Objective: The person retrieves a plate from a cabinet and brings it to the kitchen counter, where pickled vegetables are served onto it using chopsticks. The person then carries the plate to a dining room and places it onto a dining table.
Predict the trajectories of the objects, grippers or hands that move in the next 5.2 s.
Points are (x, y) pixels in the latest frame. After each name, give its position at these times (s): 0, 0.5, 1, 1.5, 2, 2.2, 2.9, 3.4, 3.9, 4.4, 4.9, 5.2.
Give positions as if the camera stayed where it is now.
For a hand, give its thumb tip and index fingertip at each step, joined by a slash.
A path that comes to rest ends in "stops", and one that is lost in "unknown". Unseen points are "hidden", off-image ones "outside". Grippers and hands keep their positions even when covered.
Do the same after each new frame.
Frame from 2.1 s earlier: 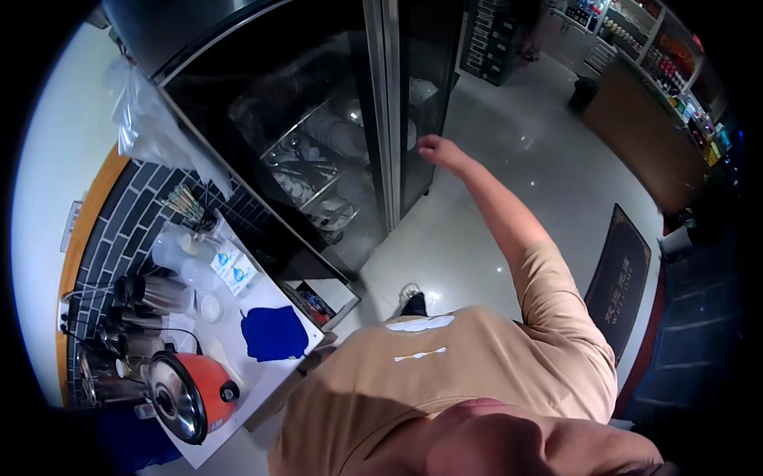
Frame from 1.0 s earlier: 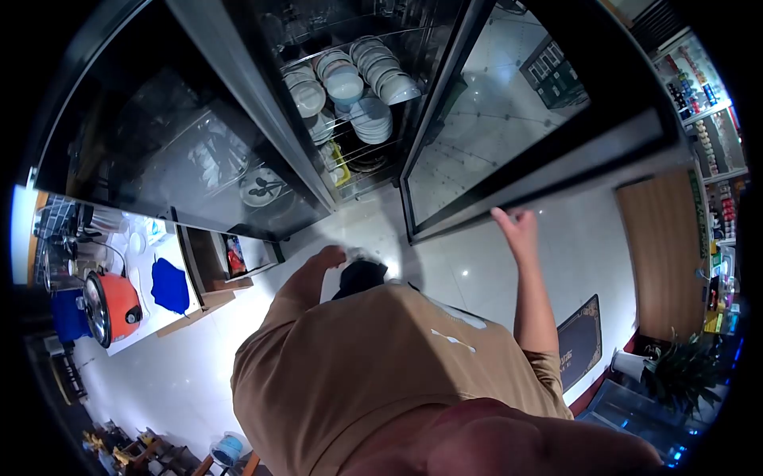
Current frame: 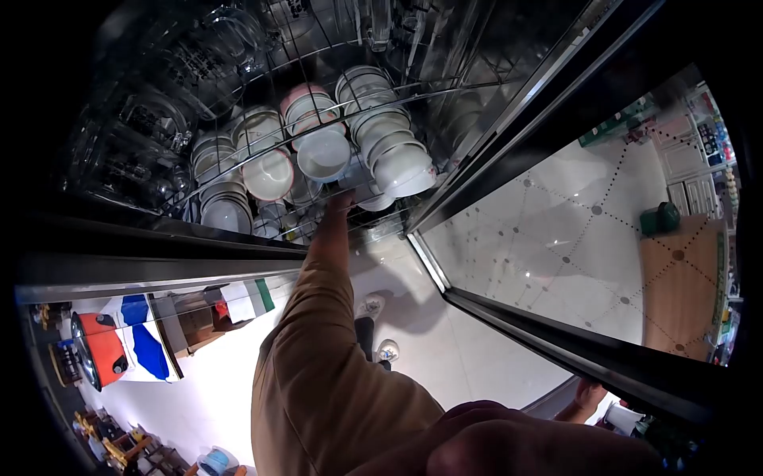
glass cabinet door with metal frame: (584, 226) (599, 215) (513, 402) (241, 415) hidden hidden hidden hidden hidden hidden hidden hidden
small white plate: (372, 196) (363, 204) (266, 391) (160, 454) (153, 465) (169, 472) (131, 459) (84, 419) (77, 412) (60, 385) (60, 385) (52, 375)
left hand: (356, 188)/(353, 194) (354, 218)/(351, 214) (265, 404)/(262, 397) (164, 457)/(163, 453) (159, 472)/(160, 469) outside (134, 464)/(135, 464) (87, 426)/(88, 424) (79, 419)/(80, 417) (62, 392)/(63, 389) (61, 391)/(62, 388) unknown
right hand: (593, 393)/(609, 360) (598, 374)/(610, 345) (501, 423)/(519, 404) (236, 356)/(228, 329) (197, 422)/(200, 416) (163, 409)/(166, 404) (117, 413)/(119, 410) (81, 411)/(83, 412) (75, 407)/(77, 408) (59, 381)/(61, 381) (58, 381)/(60, 382) (52, 371)/(53, 372)

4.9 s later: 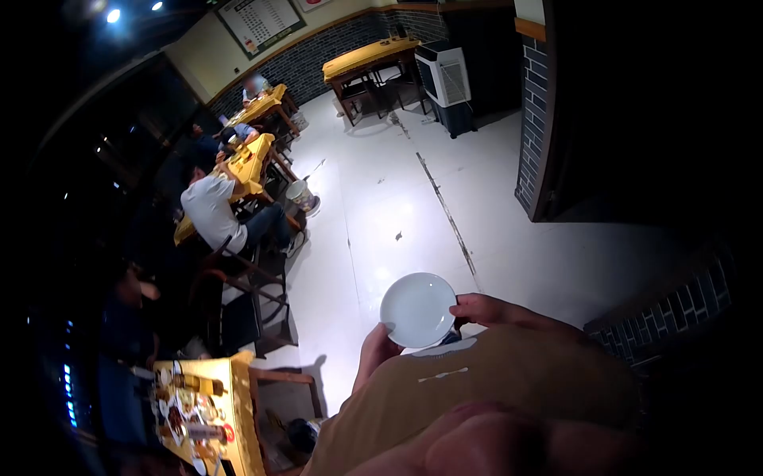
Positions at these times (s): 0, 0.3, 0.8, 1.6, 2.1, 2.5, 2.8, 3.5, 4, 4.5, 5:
small white plate: (420, 311) (426, 163) (420, 85) (491, 38) (524, 30) (557, 26) (578, 30) (588, 18) (597, 14) stops
left hand: (382, 325)/(399, 320) (394, 158)/(411, 167) (400, 82)/(409, 89) (482, 32)/(488, 38) (516, 25)/(521, 30) (550, 22)/(555, 26) (572, 25)/(575, 29) (583, 14)/(584, 16) (593, 10)/(593, 12) stops
right hand: (449, 311)/(442, 317) (451, 169)/(445, 176) (436, 83)/(433, 90) (500, 41)/(498, 44) (532, 32)/(529, 35) (561, 26)/(560, 29) (583, 31)/(582, 33) (595, 20)/(593, 21) (615, 14)/(615, 15) (608, 5)/(607, 5) outside/(606, 1)

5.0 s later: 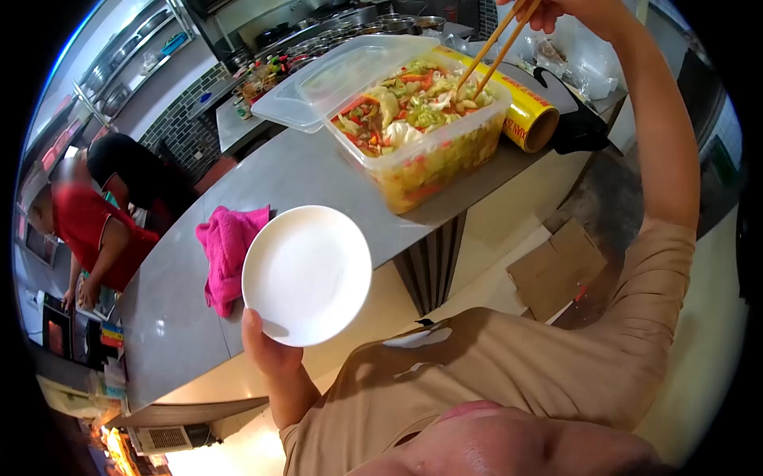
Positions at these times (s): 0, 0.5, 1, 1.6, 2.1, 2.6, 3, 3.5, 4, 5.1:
small white plate: (306, 275) (302, 254) (293, 253) (297, 255) (298, 252) (297, 252) (294, 246) (323, 174) (365, 149) (367, 144)
pair of wooden chopsticks: (498, 43) (495, 42) (468, 58) (496, 66) (501, 65) (513, 74) (520, 66) (521, 46) (502, 1) (354, 35)
clump of pickled cabbage with chili bits: hidden hidden hidden hidden (437, 102) (433, 99) (434, 100) (432, 75) (426, 25) (358, 136)
left hand: (246, 312)/(263, 275) (245, 294)/(259, 261) (244, 298)/(251, 263) (244, 295)/(253, 264) (245, 295)/(257, 259) (246, 294)/(255, 259) (243, 288)/(250, 254) (240, 216)/(263, 187) (285, 172)/(313, 150) (287, 168)/(319, 143)
right hand: outside/(510, 5) (476, 1)/(491, 38) (450, 14)/(462, 50) (505, 14)/(507, 41) (478, 50)/(487, 76) (503, 50)/(499, 78) (530, 37)/(512, 60) (536, 18)/(519, 36) outside outside

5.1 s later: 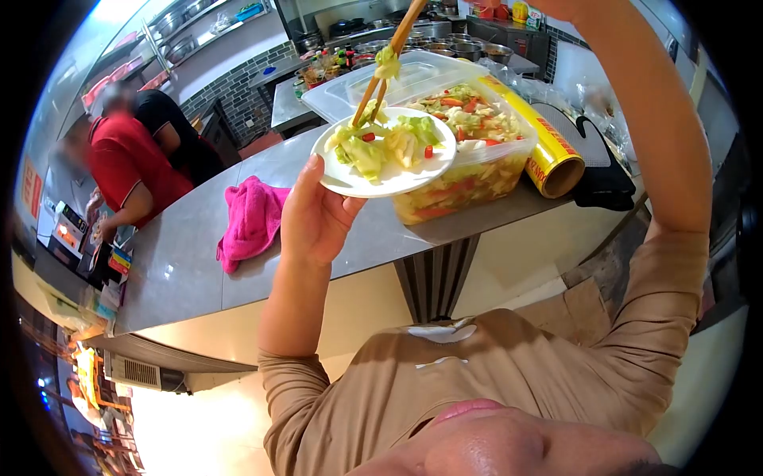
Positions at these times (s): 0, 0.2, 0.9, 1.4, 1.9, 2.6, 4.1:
small white plate: (384, 152) (374, 156) (345, 167) (343, 168) (346, 170) (382, 153) (370, 155)
pair of wooden chopsticks: (392, 54) (413, 45) (505, 103) (513, 108) (528, 92) (507, 25) (540, 82)
clump of pickled cabbage with chili bits: (383, 144) (376, 147) (340, 158) (339, 158) (341, 161) (379, 144) (345, 167)
pale pickled cabbage with carrot slice: hidden hidden (432, 139) (438, 137) (449, 111) (406, 48) (363, 144)
left hand: (310, 157)/(343, 142) (300, 163)/(330, 146) (267, 182)/(294, 161) (264, 185)/(290, 167) (266, 186)/(293, 168) (304, 167)/(336, 147) (295, 167)/(324, 150)
right hand: outside outside (493, 82)/(489, 105) (519, 77)/(507, 100) (560, 66)/(541, 80) outside/(541, 9) (556, 54)/(529, 52)

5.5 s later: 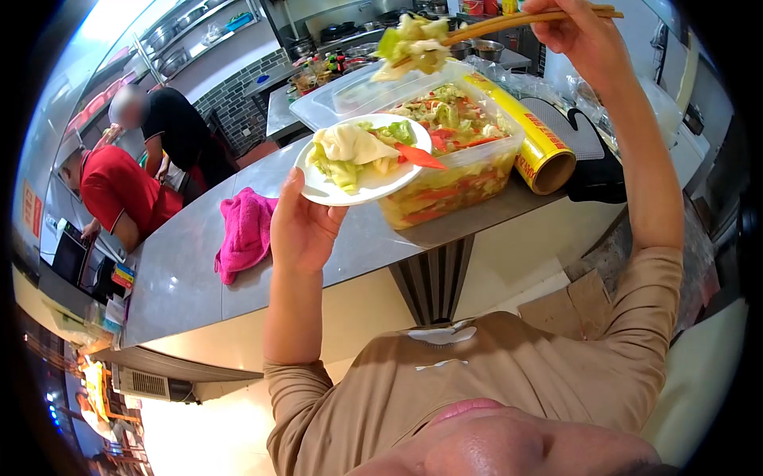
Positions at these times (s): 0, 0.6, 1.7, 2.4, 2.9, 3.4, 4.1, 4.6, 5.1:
small white plate: (362, 159) (355, 163) (353, 163) (349, 164) (350, 163) (354, 162) (345, 172) (309, 184) (307, 188)
pair of wooden chopsticks: (513, 21) (480, 47) (450, 70) (504, 42) (513, 61) (436, 15) (443, 21) (463, 95) (491, 87)
clump of pickled cabbage with chili bits: (340, 171) (328, 179) (329, 180) (325, 187) (326, 186) (333, 184) (322, 200) (285, 214) (285, 218)
pale pickled cabbage with carrot slice: (355, 145) (338, 154) (337, 156) (330, 160) (332, 161) (339, 159) (325, 173) (288, 189) (284, 192)
clump of green pickled vegetables: (412, 45) (377, 122) (371, 128) (371, 140) (373, 141) (381, 139) (378, 154) (332, 167) (330, 171)
small pickled cabbage leaf: hidden hidden hidden hidden (447, 107) (346, 89) (339, 134) (301, 147) (298, 149)
left hand: (290, 175)/(319, 157) (281, 176)/(309, 153) (285, 176)/(308, 150) (278, 182)/(305, 160) (280, 182)/(306, 159) (286, 178)/(312, 158) (273, 193)/(302, 166) (239, 213)/(260, 182) (235, 217)/(256, 188)
right hand: outside/(527, 3) outside/(487, 22) outside/(475, 14) (527, 8)/(519, 27) (512, 29)/(514, 56) outside outside (460, 72)/(466, 87) (491, 58)/(493, 79)

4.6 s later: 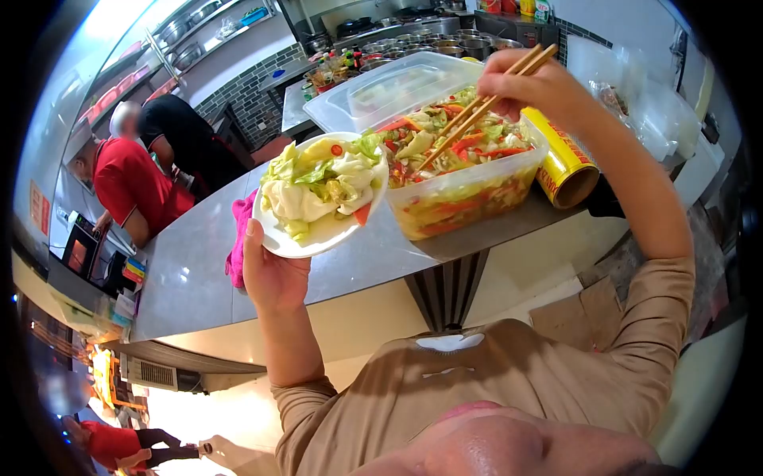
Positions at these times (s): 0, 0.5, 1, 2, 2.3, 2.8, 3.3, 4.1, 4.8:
small white plate: (321, 195) (319, 199) (323, 196) (346, 184) (342, 185) (348, 184) (354, 183) (370, 178) (360, 181)
pair of wooden chopsticks: (486, 105) (518, 98) (520, 97) (534, 67) (546, 79) (538, 100) (538, 68) (467, 50) (479, 38)
clump of pickled cabbage with chili bits: (296, 226) (296, 230) (298, 228) (320, 213) (316, 215) (322, 214) (330, 211) (346, 203) (338, 205)
pale pickled cabbage with carrot slice: (299, 200) (295, 203) (298, 201) (323, 185) (319, 187) (325, 186) (335, 183) (351, 175) (340, 179)
clump of green pickled vegetables: (346, 175) (343, 179) (349, 178) (374, 166) (370, 166) (375, 166) (387, 161) (406, 154) (397, 157)
small pickled cabbage leaf: (312, 156) (309, 158) (315, 155) (339, 144) (336, 146) (342, 144) (351, 143) hidden hidden
light green pickled cabbage leaf: hidden hidden hidden (461, 150) (461, 150) (450, 153) (457, 97) (350, 130) (357, 125)
left hand: (248, 225)/(270, 192) (244, 228)/(266, 198) (249, 226)/(272, 193) (267, 208)/(294, 179) (266, 209)/(290, 180) (269, 207)/(297, 178) (277, 202)/(305, 174) (293, 193)/(323, 167) (286, 198)/(313, 172)
right hand: (484, 80)/(490, 96) (519, 67)/(520, 89) (536, 58)/(510, 65) (564, 28)/(548, 57) (568, 34)/(539, 43) (545, 68)/(538, 98) (570, 31)/(562, 63) outside/(499, 31) outside/(524, 24)

